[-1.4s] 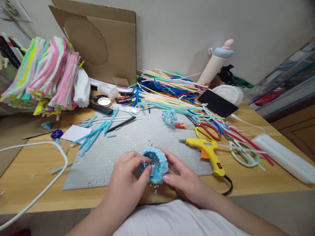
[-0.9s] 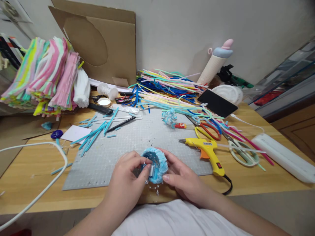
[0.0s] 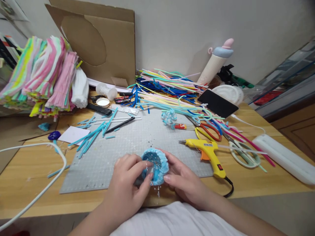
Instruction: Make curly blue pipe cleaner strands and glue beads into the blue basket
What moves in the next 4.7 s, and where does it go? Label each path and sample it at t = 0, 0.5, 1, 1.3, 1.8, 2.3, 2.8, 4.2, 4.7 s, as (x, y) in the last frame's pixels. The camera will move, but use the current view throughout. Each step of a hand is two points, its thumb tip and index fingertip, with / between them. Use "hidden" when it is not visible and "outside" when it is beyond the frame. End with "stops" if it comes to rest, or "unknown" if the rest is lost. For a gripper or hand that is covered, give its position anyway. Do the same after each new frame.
blue pipe cleaner basket with beads: (155, 167) (155, 168) (155, 167) (155, 167) (154, 168) (155, 168) (155, 170) (155, 169) (158, 157)
left hand: (148, 173)/(153, 167) (149, 174)/(153, 169) (146, 178)/(154, 166) (147, 180)/(153, 169) (144, 180)/(152, 167) (146, 181)/(153, 167) (149, 172)/(152, 172) (116, 153)/(118, 165) (147, 162)/(143, 143)
right hand: (164, 177)/(157, 152) (164, 177)/(157, 152) (163, 176)/(157, 151) (163, 176)/(157, 152) (164, 177)/(156, 152) (164, 176)/(157, 152) (164, 181)/(157, 154) (166, 180)/(158, 151) (167, 175)/(163, 139)

